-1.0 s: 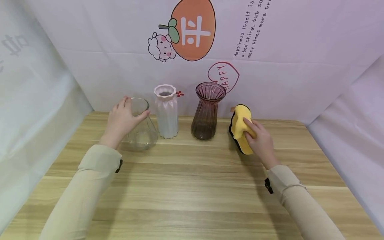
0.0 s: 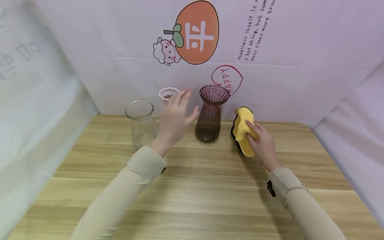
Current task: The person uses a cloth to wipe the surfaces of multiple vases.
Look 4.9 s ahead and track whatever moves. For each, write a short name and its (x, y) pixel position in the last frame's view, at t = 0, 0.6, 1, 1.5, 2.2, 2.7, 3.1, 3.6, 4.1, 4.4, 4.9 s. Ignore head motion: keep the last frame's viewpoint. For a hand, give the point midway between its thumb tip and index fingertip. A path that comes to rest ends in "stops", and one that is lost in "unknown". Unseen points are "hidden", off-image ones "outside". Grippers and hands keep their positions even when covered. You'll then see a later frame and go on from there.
purple ribbed glass vase: (211, 115) (211, 115) (211, 115) (212, 117) (212, 118) (211, 120) (212, 123) (214, 129) stops
yellow cloth with black edge: (244, 132) (243, 133) (242, 133) (240, 133) (237, 130) (234, 127) (234, 126) (230, 130) (226, 134) (224, 137) (226, 140)
left hand: (197, 98) (217, 98) (220, 99) (218, 98) (217, 99) (217, 102) (218, 107) (220, 113) stops
right hand: (251, 128) (250, 129) (251, 129) (248, 128) (246, 125) (243, 123) (241, 122) (234, 126) (232, 126) (230, 127) (230, 129)

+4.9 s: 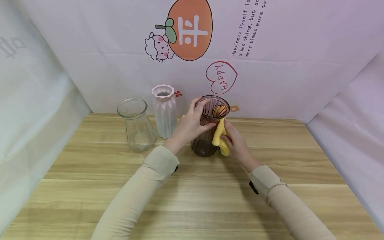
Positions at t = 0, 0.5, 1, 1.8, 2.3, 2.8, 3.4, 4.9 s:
left hand: (216, 111) (214, 110) (214, 110) (211, 108) (214, 104) stops
right hand: (225, 126) (225, 139) (224, 132) (223, 129) (222, 135) (224, 123) (222, 130) (222, 130)

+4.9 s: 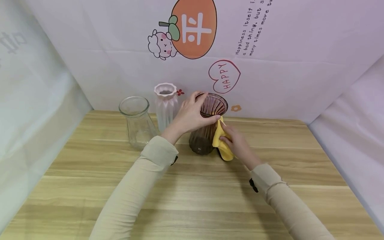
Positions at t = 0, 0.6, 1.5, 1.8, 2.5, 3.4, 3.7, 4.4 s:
yellow cloth with black edge: (221, 139) (222, 139) (221, 138) (223, 142) (220, 133) (222, 138) (222, 131) (221, 138)
right hand: (224, 130) (224, 129) (223, 129) (223, 134) (225, 121) (223, 128) (225, 119) (222, 129)

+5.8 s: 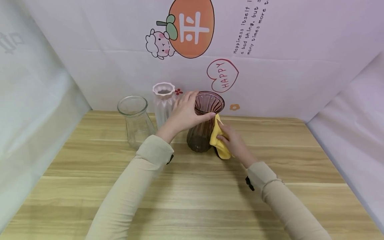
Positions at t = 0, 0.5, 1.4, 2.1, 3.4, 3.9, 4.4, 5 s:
yellow cloth with black edge: (219, 137) (219, 135) (218, 140) (216, 131) (217, 125) (217, 136) (217, 134) (217, 132)
right hand: (221, 128) (221, 126) (219, 132) (221, 119) (223, 113) (219, 127) (220, 125) (219, 120)

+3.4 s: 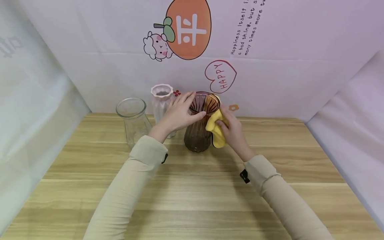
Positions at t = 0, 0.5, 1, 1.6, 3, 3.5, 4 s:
yellow cloth with black edge: (215, 126) (216, 136) (215, 135) (216, 132) (217, 138) (217, 136) (216, 134)
right hand: (221, 114) (218, 128) (218, 125) (218, 121) (218, 128) (220, 124) (219, 122)

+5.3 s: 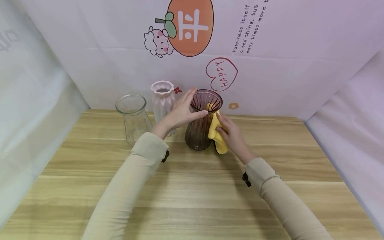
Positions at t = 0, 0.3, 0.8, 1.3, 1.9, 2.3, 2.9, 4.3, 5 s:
yellow cloth with black edge: (217, 131) (219, 139) (218, 130) (217, 133) (218, 130) (216, 130) (219, 138) (218, 129) (218, 135)
right hand: (220, 121) (220, 131) (222, 117) (219, 123) (223, 117) (220, 116) (220, 128) (221, 116) (219, 125)

